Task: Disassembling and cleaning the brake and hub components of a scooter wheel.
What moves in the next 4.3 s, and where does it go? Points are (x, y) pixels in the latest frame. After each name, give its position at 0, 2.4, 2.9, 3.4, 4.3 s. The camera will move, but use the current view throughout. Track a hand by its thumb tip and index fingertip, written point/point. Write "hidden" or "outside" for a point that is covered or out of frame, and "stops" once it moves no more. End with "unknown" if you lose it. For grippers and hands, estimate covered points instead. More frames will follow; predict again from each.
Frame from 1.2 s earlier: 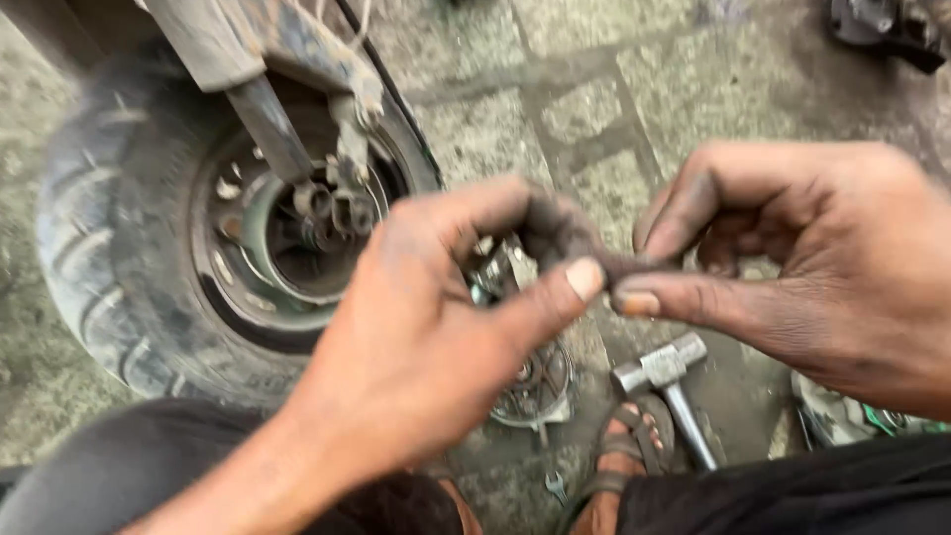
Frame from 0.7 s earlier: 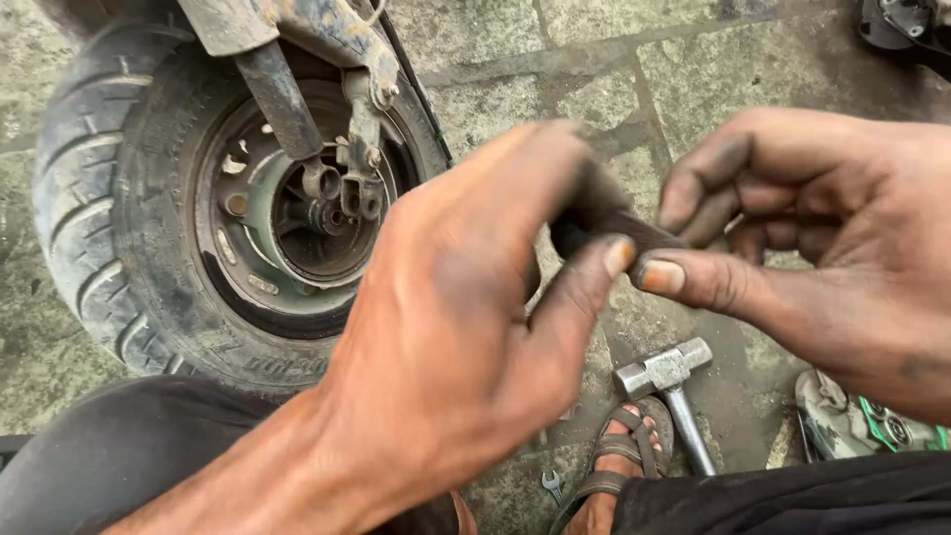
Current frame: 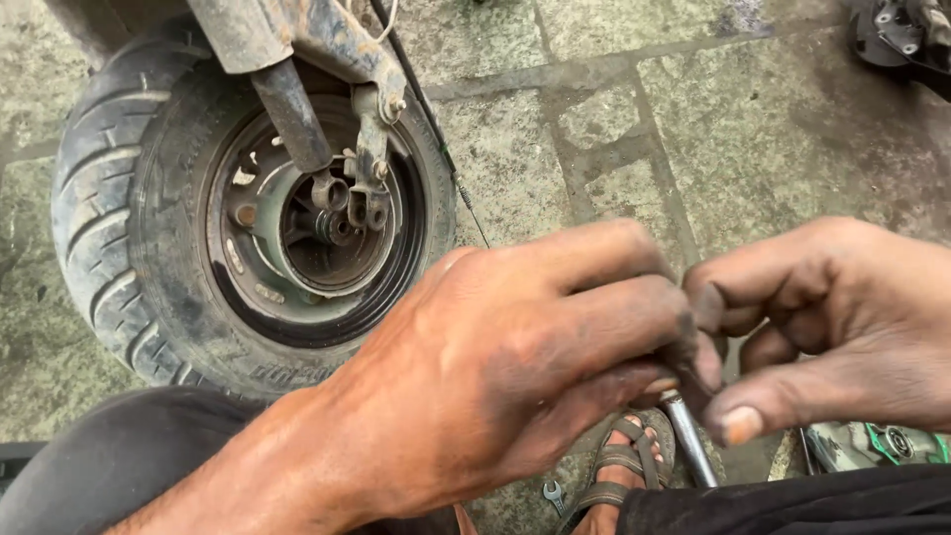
small dark piece of sandpaper: (689, 380) hidden hidden hidden (592, 363)

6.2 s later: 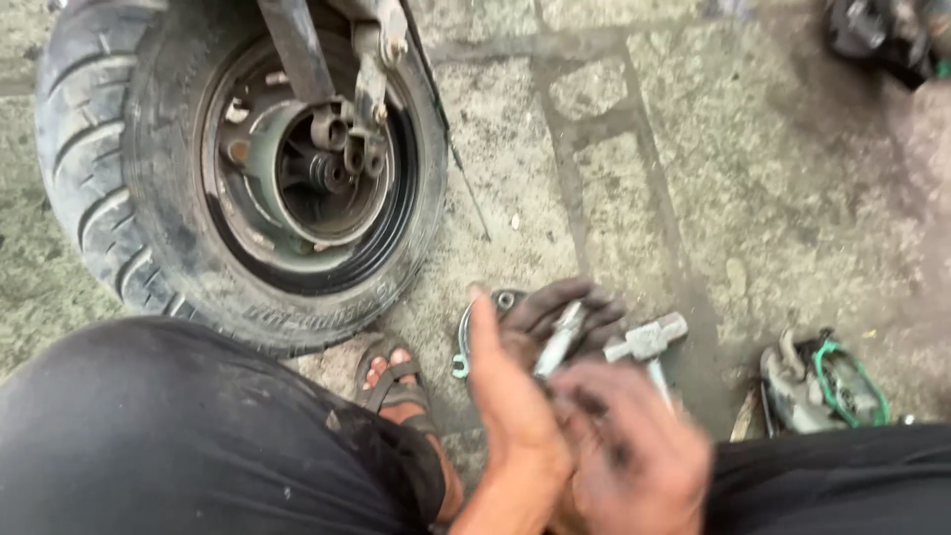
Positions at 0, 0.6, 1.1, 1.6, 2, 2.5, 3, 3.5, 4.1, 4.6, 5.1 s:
small dark piece of sandpaper: (547, 388) (585, 358) (563, 377) (554, 384) (545, 386) (547, 388) (549, 389) (551, 391) (581, 370) (601, 355) (582, 367)
short silver brake cam pin: (559, 342) (573, 337) (556, 341) (573, 339) (556, 344) (568, 351) (577, 332) (560, 349) (562, 344) (582, 347) (576, 353)
left hand: (482, 293)/(593, 292) (480, 290)/(596, 291) (489, 291)/(584, 295) (477, 291)/(590, 297) (479, 291)/(587, 292) (485, 294)/(587, 299) (488, 291)/(593, 287) (483, 294)/(594, 304) (483, 290)/(590, 296) (524, 289)/(612, 292) (489, 290)/(588, 281)
right hand: (590, 369)/(598, 349) (603, 366)/(611, 343) (597, 364)/(605, 336) (578, 388)/(581, 363) (584, 375)/(594, 351) (578, 384)/(585, 362) (600, 364)/(610, 342) (594, 376)/(602, 353) (588, 374)/(591, 348) (618, 356)/(616, 325) (594, 391)/(594, 348)

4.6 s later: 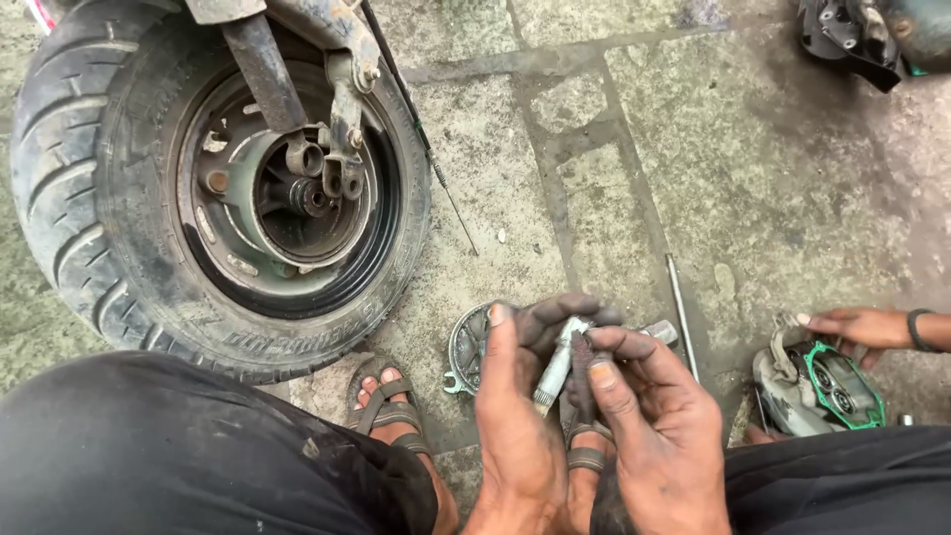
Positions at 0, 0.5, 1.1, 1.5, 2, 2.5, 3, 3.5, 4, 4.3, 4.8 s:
small dark piece of sandpaper: (581, 372) (559, 386) (539, 422) (538, 424) (537, 426) (555, 382) (539, 414) (549, 393) (558, 373) (532, 424) (568, 372)
short silver brake cam pin: (557, 366) (552, 372) (535, 372) (528, 370) (534, 374) (547, 368) (542, 367) (553, 368) (546, 368) (540, 374) (550, 372)
left hand: (497, 311)/(585, 309) (462, 312)/(561, 298) (452, 321)/(539, 312) (448, 323)/(537, 306) (453, 320)/(538, 309) (461, 319)/(539, 311) (458, 315)/(538, 311) (452, 319)/(542, 304) (447, 316)/(542, 297) (454, 313)/(547, 304) (461, 316)/(546, 311)
right hand: (598, 372)/(595, 340) (573, 410)/(570, 367) (574, 415)/(554, 381) (568, 413)/(557, 373) (580, 426)/(553, 387) (556, 415)/(547, 379) (550, 423)/(543, 392) (563, 421)/(549, 387) (582, 407)/(562, 371) (566, 409)/(562, 389) (568, 407)/(558, 375)

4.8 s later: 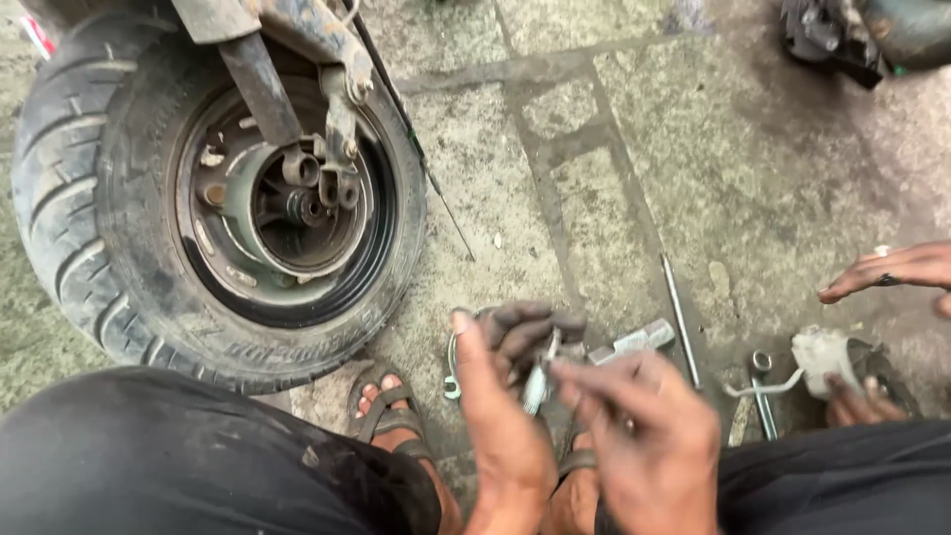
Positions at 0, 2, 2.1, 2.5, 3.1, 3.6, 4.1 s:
small dark piece of sandpaper: (557, 377) hidden hidden (574, 383) (553, 386) (536, 386) (570, 421)
short silver brake cam pin: (539, 377) hidden (519, 339) (532, 390) (536, 385) (531, 383) (542, 376)
left hand: (450, 324)/(535, 317) (488, 298)/(507, 290) (477, 308)/(495, 293) (479, 334)/(539, 337) (464, 335)/(531, 322) (462, 336)/(517, 311) (471, 322)/(522, 303)

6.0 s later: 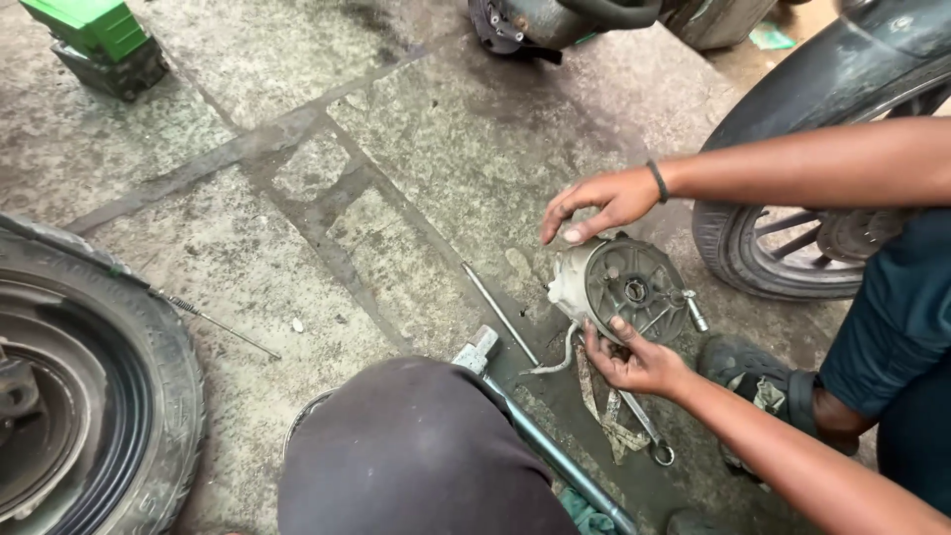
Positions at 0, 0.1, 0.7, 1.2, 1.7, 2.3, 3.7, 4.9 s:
short silver brake cam pin: hidden hidden hidden (408, 327) (404, 313) (393, 274) stops
steel-handled hammer: (483, 372) (483, 372) (483, 372) (483, 372) (471, 380) (495, 411) outside (946, 477)
long steel punch rod: (501, 315) (501, 315) (501, 315) (534, 349) (465, 279) (393, 249) (654, 327) (679, 307)
right hand: (622, 316)/(598, 315) (629, 302)/(602, 308) (541, 264)/(542, 309) (564, 396)/(560, 391) (633, 315)/(625, 332) (619, 338)/(631, 341) (573, 377)/(590, 389) (575, 381)/(585, 378)

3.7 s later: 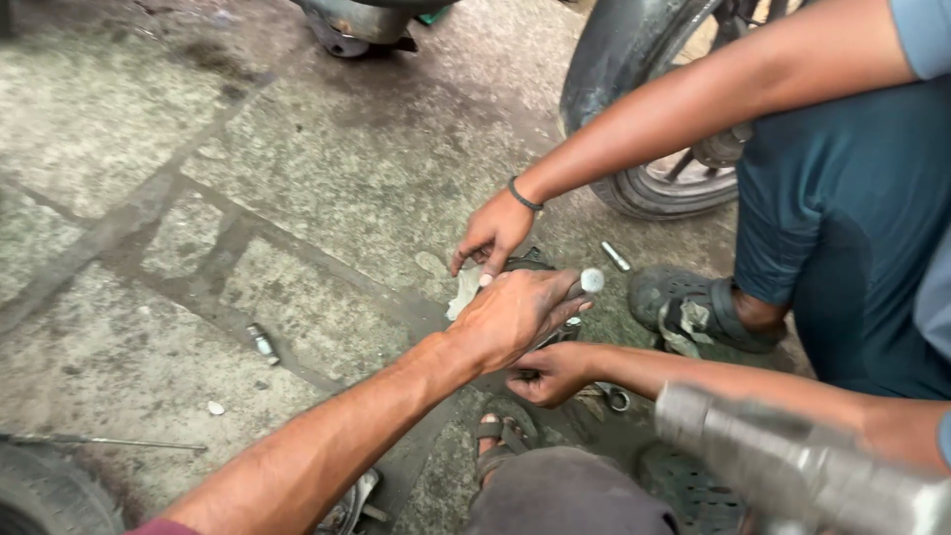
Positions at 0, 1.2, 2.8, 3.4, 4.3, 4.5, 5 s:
steel-handled hammer: (802, 468) (853, 349) (679, 335) (825, 408) (765, 340) (808, 265) (762, 402)
long steel punch rod: (569, 293) (581, 269) (574, 237) (568, 281) (586, 323) (598, 322) (635, 345)
left hand: (585, 307)/(569, 291) (599, 282)/(579, 275) (599, 309)/(597, 297) (581, 300)/(574, 290) (577, 337)/(582, 324) (576, 337)/(589, 327) (583, 348)/(611, 324)
right hand: (518, 359)/(538, 366) (524, 361)/(532, 356) (548, 372)/(548, 382) (528, 359)/(543, 361) (493, 385)/(469, 366) (484, 390)/(461, 375) (749, 477)/(750, 488)

